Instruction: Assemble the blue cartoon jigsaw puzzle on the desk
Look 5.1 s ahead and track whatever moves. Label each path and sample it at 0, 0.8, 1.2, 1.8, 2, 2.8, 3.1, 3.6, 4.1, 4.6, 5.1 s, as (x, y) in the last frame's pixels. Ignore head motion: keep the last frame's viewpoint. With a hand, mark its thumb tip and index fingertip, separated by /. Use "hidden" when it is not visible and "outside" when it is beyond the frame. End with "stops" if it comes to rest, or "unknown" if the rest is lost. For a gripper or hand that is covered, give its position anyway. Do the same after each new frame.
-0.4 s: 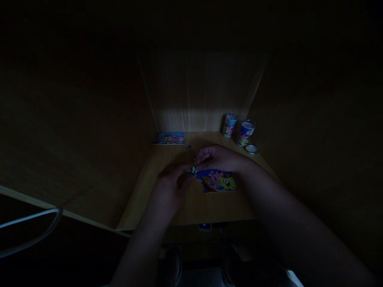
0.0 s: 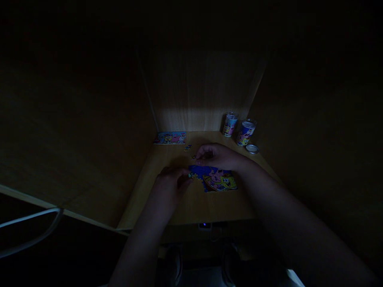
left hand: (189, 179)/(192, 175) (190, 179)/(193, 177) (188, 178)/(193, 177) (182, 176)/(190, 178) (182, 178)/(191, 179) (200, 184)/(208, 177) (210, 200)/(215, 184) (208, 194)/(214, 186) stops
right hand: (195, 165)/(197, 161) (196, 161)/(197, 160) (196, 160)/(198, 161) (215, 144)/(217, 147) (218, 146)/(220, 149) (220, 146)/(223, 148) (217, 147)/(217, 148) (217, 145)/(219, 147) (199, 150)/(195, 148) (196, 151)/(191, 152) (220, 136)/(219, 137)

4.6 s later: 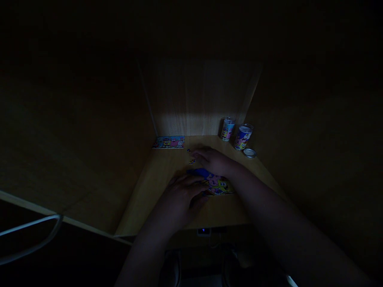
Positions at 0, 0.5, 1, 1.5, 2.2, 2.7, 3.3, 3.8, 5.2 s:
yellow puzzle piece: (198, 150) (198, 150) (198, 150) (198, 150) (198, 150) (198, 150) (198, 150) (198, 150) (203, 156)
multicolored puzzle piece: (204, 149) (204, 149) (204, 149) (204, 151) (201, 161) (200, 161) (197, 159) hidden hidden
left hand: (207, 198)/(214, 192) (206, 199)/(213, 192) (174, 177)/(177, 176) (176, 177)/(179, 177) (177, 178)/(180, 177) (177, 177)/(180, 178) (178, 175)/(181, 175) (181, 177)/(185, 177) (207, 200)/(211, 192)
right hand: (195, 155)/(190, 157) (218, 141)/(217, 142) (212, 151)/(209, 146) (205, 155)/(204, 154) (202, 162)/(203, 161) (201, 161)/(200, 160) (199, 161)/(197, 159) (211, 151)/(210, 152) (201, 161)/(202, 157)

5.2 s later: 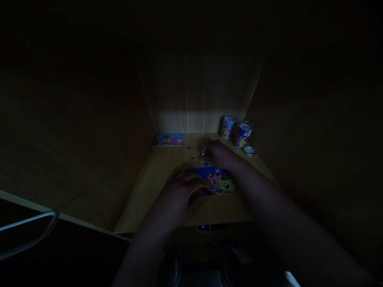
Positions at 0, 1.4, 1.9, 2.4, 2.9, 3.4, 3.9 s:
yellow puzzle piece: (203, 154) (190, 183) stops
left hand: (206, 197)/(211, 190) (190, 189)/(189, 183) (191, 190)/(191, 186) (192, 190)/(191, 184) (190, 187)/(193, 186) stops
right hand: (201, 158)/(202, 155) (191, 164)/(196, 161) (190, 162)/(196, 161) (194, 154)/(201, 158) (204, 140)/(209, 149) (218, 138)/(222, 145) (215, 140)/(221, 146)

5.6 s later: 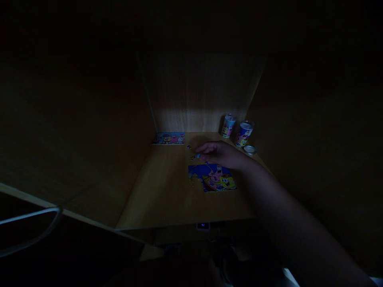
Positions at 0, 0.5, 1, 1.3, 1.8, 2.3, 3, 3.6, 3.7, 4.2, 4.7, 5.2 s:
blue and pink puzzle piece: (189, 146) (189, 146) (189, 146) (189, 146) (189, 146) (189, 146) hidden hidden hidden (172, 169) stops
yellow and blue puzzle piece: (197, 156) (209, 149) (210, 150) (209, 150) hidden hidden hidden hidden hidden hidden hidden (207, 152)
right hand: (201, 159)/(196, 154) (211, 149)/(208, 148) (211, 149)/(208, 149) (212, 149)/(209, 148) (222, 148)/(220, 149) (193, 157)/(186, 151) (200, 145)/(192, 144) (217, 150)/(212, 149) (222, 146)/(218, 146) (213, 151)/(210, 150) (212, 151)/(210, 149) (208, 154)/(208, 154)

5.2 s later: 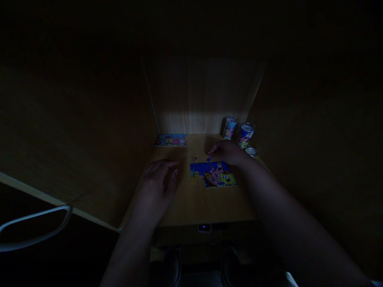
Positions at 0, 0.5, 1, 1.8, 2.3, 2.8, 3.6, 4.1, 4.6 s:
yellow and blue puzzle piece: (209, 154) (196, 179) (195, 185) stops
left hand: (177, 171)/(180, 166) (194, 185)/(196, 176) (192, 189)/(194, 186) (194, 188)/(195, 185) (194, 185)/(195, 185) (165, 172)/(169, 170) (168, 173)/(173, 171) (169, 176)/(175, 169) (173, 175)/(175, 174)
right hand: (209, 156)/(210, 156) (198, 183)/(200, 171) (197, 162)/(201, 160) (198, 169)/(198, 167) (202, 157)/(202, 157) (225, 151)/(226, 151) (205, 163)/(202, 159) (208, 153)/(206, 153) (222, 150)/(222, 152)

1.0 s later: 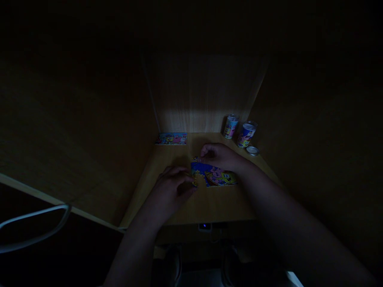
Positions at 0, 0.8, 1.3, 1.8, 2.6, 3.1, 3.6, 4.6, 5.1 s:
left hand: (193, 188)/(194, 185) (194, 187)/(195, 184) (194, 184)/(196, 184) (165, 170)/(169, 168) (169, 172)/(174, 170) (170, 175)/(175, 167) (173, 174)/(176, 173) (167, 174)/(172, 171) (176, 173)/(175, 172)
right hand: (198, 161)/(202, 159) (198, 168)/(199, 165) (202, 155)/(203, 156) (226, 150)/(227, 149) (205, 162)/(203, 158) (209, 152)/(207, 152) (222, 149)/(223, 150) (218, 149)/(215, 149) (212, 159)/(209, 159)

